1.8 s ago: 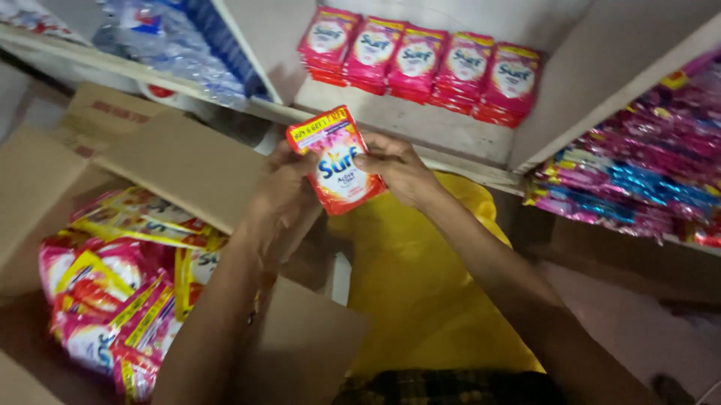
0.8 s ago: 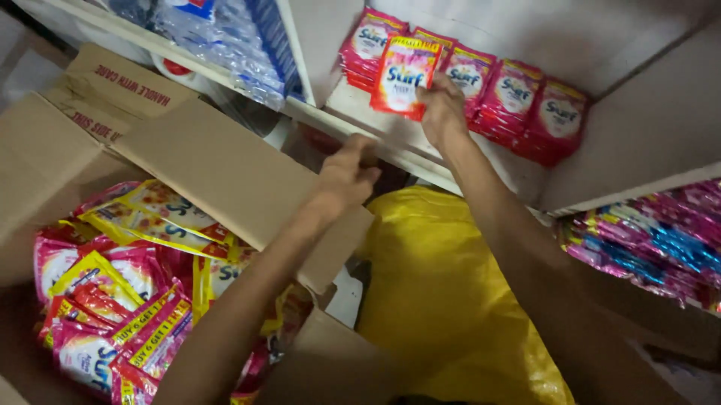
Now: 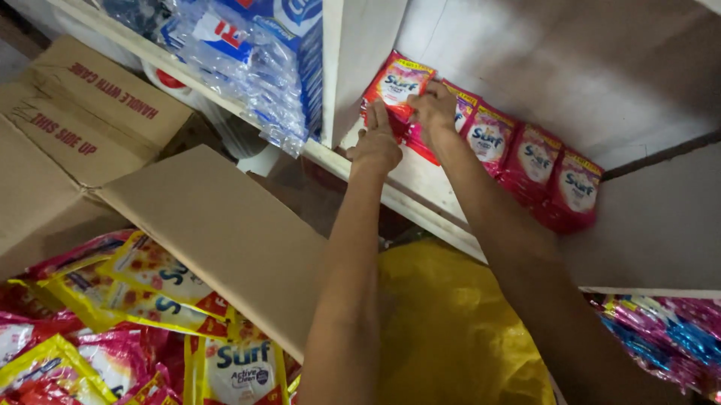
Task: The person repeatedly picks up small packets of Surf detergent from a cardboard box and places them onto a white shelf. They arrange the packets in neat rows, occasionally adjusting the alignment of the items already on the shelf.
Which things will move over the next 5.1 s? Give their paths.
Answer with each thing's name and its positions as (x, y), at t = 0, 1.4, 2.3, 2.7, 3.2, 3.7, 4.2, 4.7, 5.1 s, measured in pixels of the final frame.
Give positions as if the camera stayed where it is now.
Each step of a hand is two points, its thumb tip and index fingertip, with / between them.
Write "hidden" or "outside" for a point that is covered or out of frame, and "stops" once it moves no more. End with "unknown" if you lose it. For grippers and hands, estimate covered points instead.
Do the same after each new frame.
red Surf detergent packet: (400, 85) (394, 112) stops
left hand: (389, 150)/(376, 99) (379, 134)/(386, 115) outside outside outside outside (268, 399)/(252, 361) (387, 349)/(389, 325) (396, 347)/(401, 320)
right hand: (410, 98)/(416, 88) (405, 175)/(408, 120) (317, 363)/(306, 327) outside outside outside (369, 389)/(334, 348) (416, 329)/(414, 303) (445, 325)/(450, 318)

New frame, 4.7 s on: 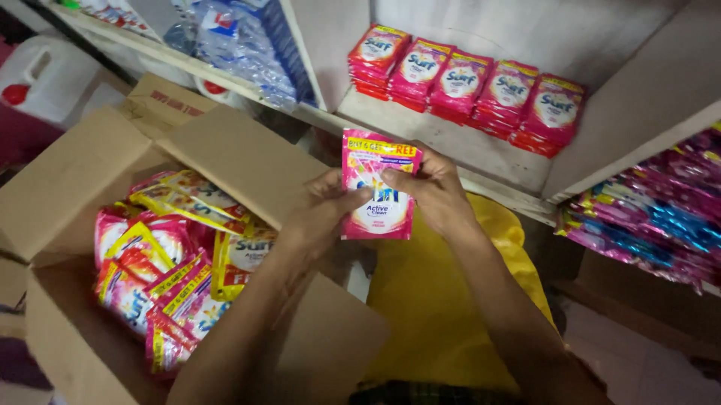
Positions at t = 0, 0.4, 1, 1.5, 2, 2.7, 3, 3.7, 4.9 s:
pink Surf detergent packet: (379, 187) (385, 202) (375, 199) (393, 179) (425, 140) (448, 80) (449, 77) (447, 77) (435, 83)
left hand: (367, 193)/(369, 179) (376, 196)/(381, 180) (367, 181)/(368, 172) (379, 183)/(376, 161) (414, 154)/(406, 137) (416, 113)/(421, 100) (424, 115)/(423, 93) (420, 120)/(420, 98) (94, 376)/(79, 343)
right hand: (386, 172)/(384, 156) (409, 167)/(414, 162) (392, 192)/(391, 182) (412, 180)/(408, 168) (438, 144)/(429, 131) (451, 91)/(456, 70) (453, 89)/(471, 67) (428, 120)/(437, 81) (291, 319)/(272, 280)

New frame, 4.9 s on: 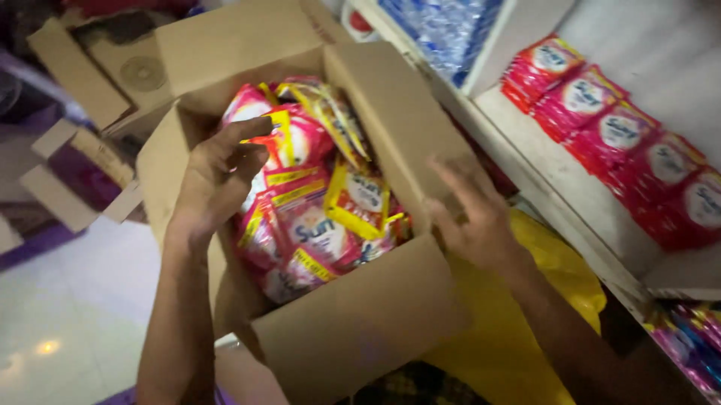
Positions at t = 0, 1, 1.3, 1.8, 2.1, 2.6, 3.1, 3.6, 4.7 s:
pink Surf detergent packet: (313, 227) (307, 226) (343, 222) (533, 191) (573, 209) (656, 236) (677, 250) (695, 243) (625, 221)
left hand: (264, 155)/(266, 123) (282, 217)/(284, 195) (302, 203)/(294, 202) (470, 173)/(481, 132) (523, 183)/(525, 175) (638, 199)/(640, 194) (663, 223)/(683, 208) (669, 204)/(682, 190) (607, 194)/(612, 179)
right hand: (430, 200)/(438, 159) (348, 236)/(338, 197) (381, 241)/(378, 184) (531, 201)/(526, 181) (591, 199)/(584, 190) (700, 217)/(690, 213) outside (718, 233)/(715, 223) (635, 236)/(636, 225)

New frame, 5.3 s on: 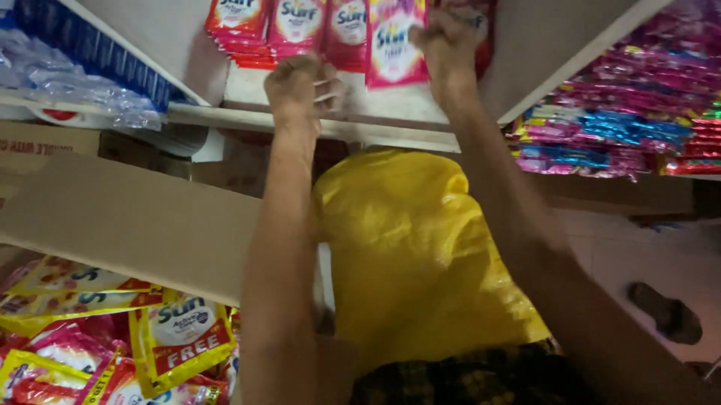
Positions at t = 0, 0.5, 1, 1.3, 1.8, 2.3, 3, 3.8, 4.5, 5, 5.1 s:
pink Surf detergent packet: (397, 39) (375, 30) (355, 22) (347, 25) hidden hidden hidden outside stops
red Surf detergent packet: (141, 392) (141, 392) (141, 392) (141, 392) (141, 392) (141, 392) (142, 398) outside outside (39, 376) (48, 345)
left hand: (318, 60)/(322, 62) (299, 53)/(288, 38) (325, 67)/(331, 54) (323, 54)/(327, 42) unknown

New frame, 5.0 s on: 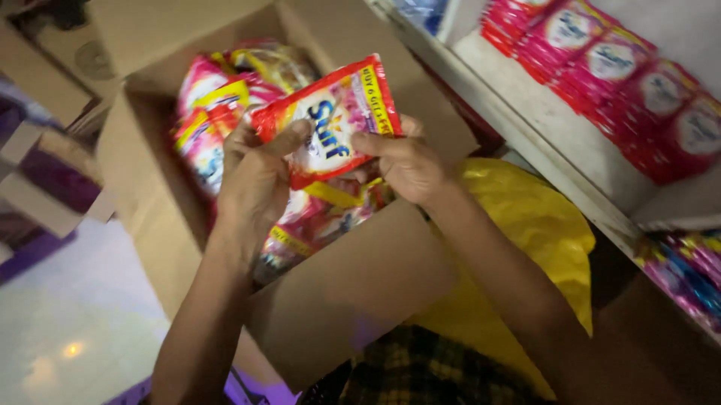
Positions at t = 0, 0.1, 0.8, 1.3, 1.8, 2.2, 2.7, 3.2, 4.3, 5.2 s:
red Surf detergent packet: (328, 125) (344, 113) (523, 61) (675, 71) (661, 81) (656, 85) (667, 82) (636, 81) stops
red Surf detergent packet: (203, 152) (203, 152) (203, 152) hidden hidden hidden hidden hidden (213, 165) (204, 154)
left hand: (300, 128)/(283, 109) (312, 115)/(294, 88) (509, 55)/(508, 54) (589, 65)/(583, 52) (594, 103)/(614, 77) (600, 130)/(637, 84) (598, 133)/(627, 105) (574, 89)/(604, 61) (185, 135)/(192, 111) (181, 130)/(168, 118)
right hand: (360, 139)/(352, 123) (379, 128)/(373, 114) (555, 65)/(565, 40) (683, 79)/(719, 68) (674, 79)/(720, 70) (656, 94)/(679, 76) (634, 112)/(673, 72) (606, 101)/(654, 60) (302, 190)/(288, 166) (306, 184)/(296, 159)

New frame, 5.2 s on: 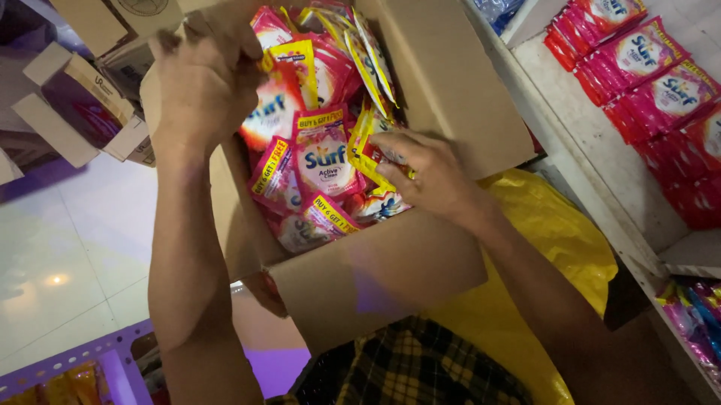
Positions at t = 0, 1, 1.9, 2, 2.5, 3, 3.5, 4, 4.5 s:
red Surf detergent packet: (270, 108) (388, 112) (486, 83) (500, 82) (582, 113) outside outside outside outside
left hand: (257, 76)/(248, 58) (371, 99)/(372, 78) (486, 70)/(493, 47) (504, 69)/(514, 52) (571, 113)/(592, 81) (675, 153)/(682, 141) (635, 188)/(718, 172) (665, 197)/outside (659, 195)/outside
right hand: (377, 169)/(372, 139) (398, 123)/(394, 107) (526, 72)/(516, 60) (544, 71)/(533, 61) (598, 118)/(603, 105) outside outside outside (706, 211)/outside

